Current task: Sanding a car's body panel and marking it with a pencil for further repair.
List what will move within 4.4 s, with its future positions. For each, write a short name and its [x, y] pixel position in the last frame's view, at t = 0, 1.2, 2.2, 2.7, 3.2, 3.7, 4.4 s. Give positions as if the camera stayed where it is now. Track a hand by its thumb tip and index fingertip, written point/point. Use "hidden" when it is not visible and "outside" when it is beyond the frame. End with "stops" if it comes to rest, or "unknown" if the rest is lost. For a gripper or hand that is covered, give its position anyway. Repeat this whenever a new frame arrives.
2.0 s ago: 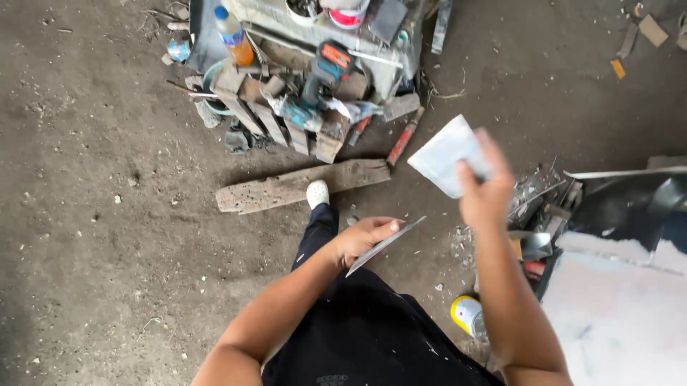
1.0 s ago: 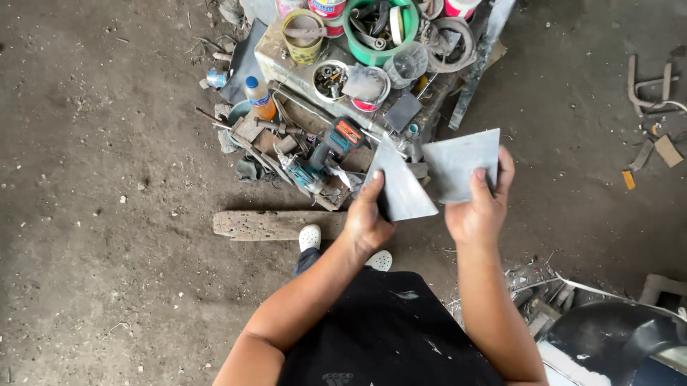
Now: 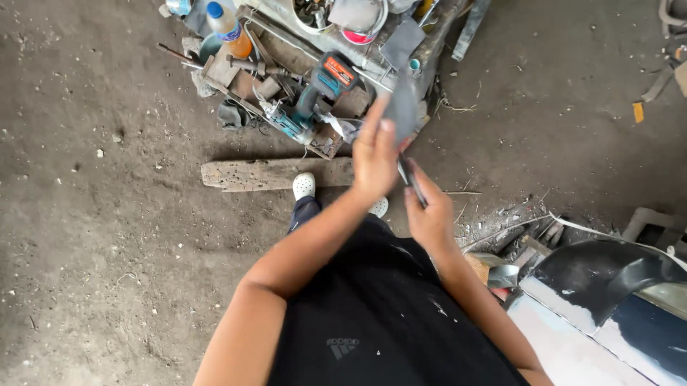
square metal scraper blade: [411, 180] [438, 187] [431, 183] [303, 172] [268, 188] [266, 184] [373, 304]
tapered metal scraper blade: [400, 110] [393, 140] [349, 196] [322, 189] [291, 204] [285, 205] [360, 331]
left hand: [385, 123]/[383, 98] [386, 142]/[388, 126] [343, 188]/[343, 172] [295, 176]/[290, 176] [261, 190]/[260, 191] [260, 183]/[258, 184] [368, 302]/[367, 293]
right hand: [411, 188]/[415, 161] [445, 182]/[465, 160] [440, 181]/[453, 170] [352, 79]/[360, 64] [377, 37]/[388, 31] [353, 66]/[363, 64] [449, 367]/[449, 365]

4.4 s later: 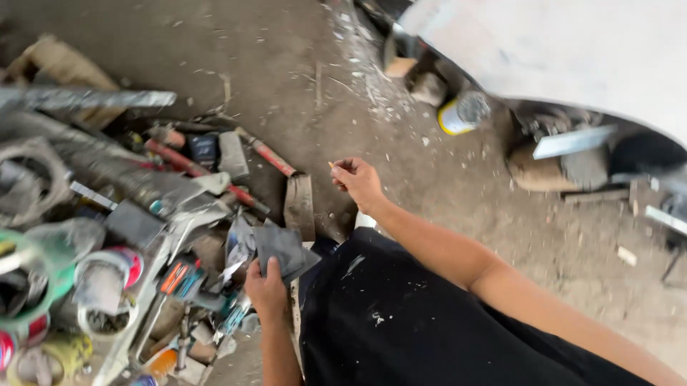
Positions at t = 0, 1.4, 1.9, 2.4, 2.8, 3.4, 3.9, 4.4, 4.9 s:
square metal scraper blade: [278, 250] [463, 196] [501, 221] [540, 251] [556, 209] [571, 148] [546, 138] [655, 146] [670, 121]
tapered metal scraper blade: [305, 259] [446, 215] [483, 239] [524, 270] [539, 226] [560, 163] [536, 150] [532, 125] [524, 129]
short orange pencil: [333, 166] hidden hidden hidden hidden hidden hidden [646, 147] hidden
right hand: [335, 169]/[336, 167] [464, 216]/[462, 208] [503, 241]/[498, 234] [543, 272]/[536, 264] [556, 230]/[551, 223] [580, 164]/[570, 159] [552, 141]/[557, 137] [655, 154]/[647, 149] [680, 123]/[679, 120]

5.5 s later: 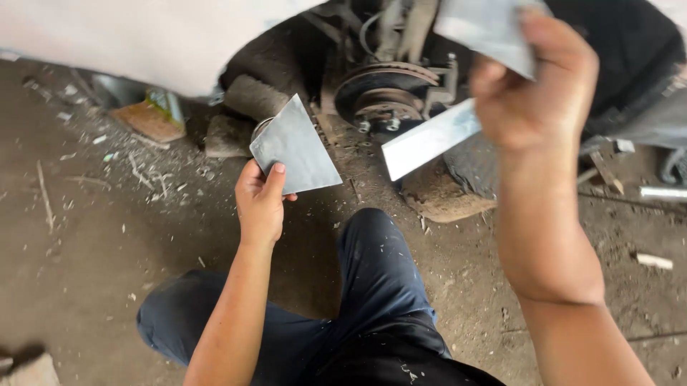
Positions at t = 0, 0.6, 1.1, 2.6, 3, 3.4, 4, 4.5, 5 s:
square metal scraper blade: [489, 28] [302, 51] [269, 87] [316, 210] stops
tapered metal scraper blade: [294, 151] [241, 153] [256, 171] [315, 239] stops
short orange pencil: hidden hidden hidden [340, 163] [323, 158] [328, 151] [330, 148] [328, 141] [326, 141]
left hand: [280, 163]/[283, 161] [235, 168]/[226, 156] [251, 189]/[237, 170] [304, 211]/[303, 208] [301, 214]/[298, 217] stops
right hand: [514, 18]/[504, 12] [329, 31]/[328, 21] [276, 79]/[277, 81] [341, 168]/[343, 156] [329, 160]/[329, 150] [335, 157]/[332, 149] [337, 155]/[330, 145] [332, 150]/[334, 141] [331, 147]/[334, 142]

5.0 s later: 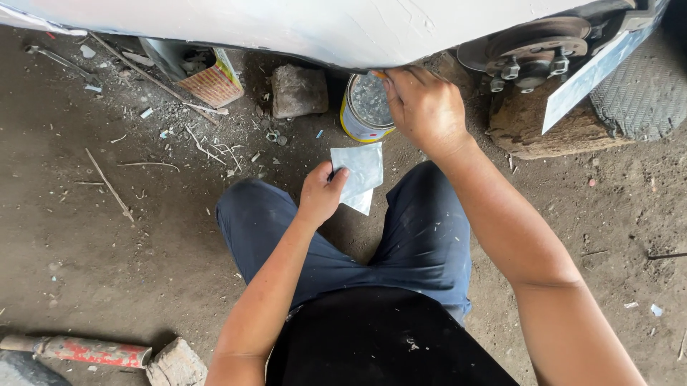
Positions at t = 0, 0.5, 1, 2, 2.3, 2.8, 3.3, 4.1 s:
square metal scraper blade: [357, 167] [355, 166] [354, 167] [353, 170] [353, 170] [349, 173] [345, 176] [343, 178]
tapered metal scraper blade: [360, 200] [359, 198] [358, 198] [356, 200] [355, 201] [351, 203] [346, 206] [343, 208]
short orange pencil: [379, 74] [385, 69] [395, 62] [433, 43] [447, 35] [482, 19] outside outside
left hand: [347, 172]/[344, 173] [344, 170]/[344, 169] [345, 169]/[343, 168] [344, 171]/[342, 173] [344, 172]/[340, 175] [340, 173]/[337, 174] [337, 177]/[330, 184] [335, 178]/[329, 184]
right hand: [387, 82]/[389, 75] [394, 76]/[395, 69] [403, 69]/[403, 61] [440, 48]/[439, 39] [455, 41]/[455, 33] [492, 24]/[488, 13] [530, 9]/outside outside

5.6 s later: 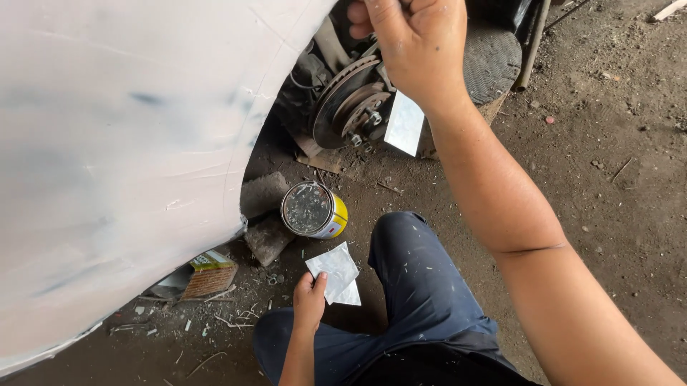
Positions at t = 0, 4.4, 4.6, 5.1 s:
square metal scraper blade: [332, 269] [316, 268] [315, 273] [341, 327]
tapered metal scraper blade: [348, 294] [327, 296] [319, 259] [346, 307]
short orange pencil: hidden hidden [579, 11] [555, 14]
left hand: [324, 274]/[327, 276] [306, 272]/[307, 280] [305, 285]/[297, 283] [334, 337]/[327, 326]

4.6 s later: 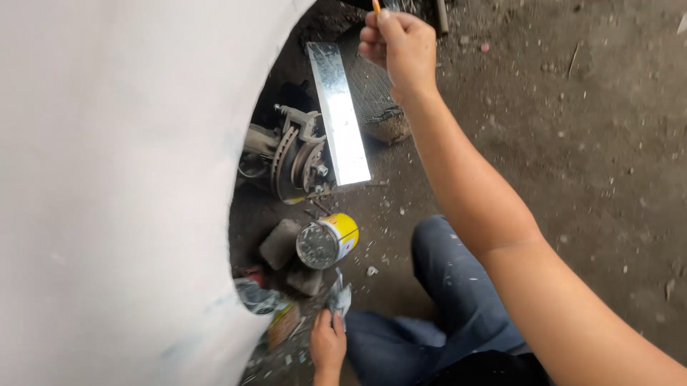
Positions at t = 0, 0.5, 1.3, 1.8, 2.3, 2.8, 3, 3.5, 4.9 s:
square metal scraper blade: [339, 299] [373, 338] [397, 356] [388, 359] [389, 362] [389, 359] [389, 357] [385, 358] [379, 350]
tapered metal scraper blade: [336, 286] [369, 319] [388, 335] [378, 338] [378, 342] [378, 339] [378, 337] [375, 337] [369, 332]
short orange pencil: [377, 7] [360, 23] [258, 79] [266, 78] [264, 82] [261, 95] [258, 99] [262, 83] [252, 92]
left hand: [336, 314]/[330, 316] [370, 351]/[361, 345] [391, 368]/[388, 368] [380, 371]/[378, 368] [381, 374]/[378, 376] [381, 372]/[378, 374] [381, 370]/[379, 375] [378, 370]/[375, 374] [373, 364]/[369, 368]
right hand: [378, 13]/[367, 24] [371, 22]/[354, 34] [270, 79]/[256, 88] [278, 79]/[263, 87] [276, 81]/[263, 92] [273, 95]/[262, 107] [271, 96]/[260, 107] [272, 88]/[261, 99] [265, 99]/[255, 111]

